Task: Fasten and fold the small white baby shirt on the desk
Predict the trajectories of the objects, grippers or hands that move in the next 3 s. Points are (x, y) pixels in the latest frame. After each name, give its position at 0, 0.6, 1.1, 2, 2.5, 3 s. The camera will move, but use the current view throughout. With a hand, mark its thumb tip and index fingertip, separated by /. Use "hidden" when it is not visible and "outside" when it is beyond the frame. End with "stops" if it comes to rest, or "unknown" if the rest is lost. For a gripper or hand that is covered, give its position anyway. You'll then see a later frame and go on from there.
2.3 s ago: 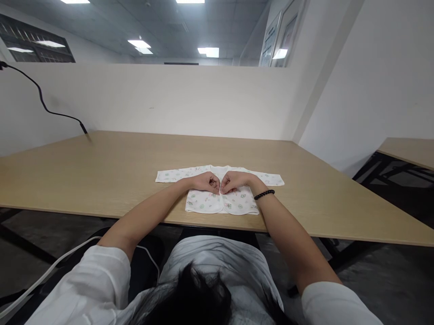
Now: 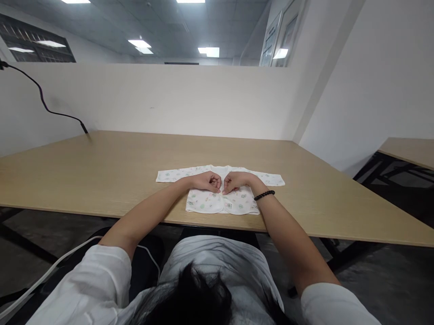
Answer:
small white patterned baby shirt: (222, 192) (221, 191) (222, 188) (219, 183) (218, 159) (220, 174)
left hand: (222, 195)/(216, 190) (221, 185)/(219, 184) (198, 171)/(199, 169) (184, 172)/(188, 171) (182, 162)/(185, 162) (189, 161)/(176, 169)
right hand: (224, 198)/(228, 192) (220, 187)/(223, 182) (238, 171)/(241, 170) (250, 172)/(246, 170) (251, 159)/(246, 158) (254, 160)/(255, 164)

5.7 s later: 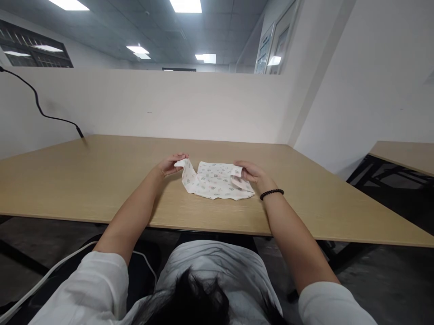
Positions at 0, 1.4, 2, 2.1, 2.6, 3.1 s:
small white patterned baby shirt: (218, 181) (220, 181) (220, 180) (219, 186) (220, 207) (221, 183)
left hand: (186, 159)/(186, 160) (216, 190)/(218, 177) (205, 205)/(204, 186) (202, 219)/(202, 192) (190, 228)/(204, 218) (199, 182)/(198, 182)
right hand: (232, 165)/(234, 165) (222, 176)/(222, 172) (234, 188)/(235, 176) (236, 204)/(236, 187) (256, 239)/(244, 216) (247, 179)/(245, 186)

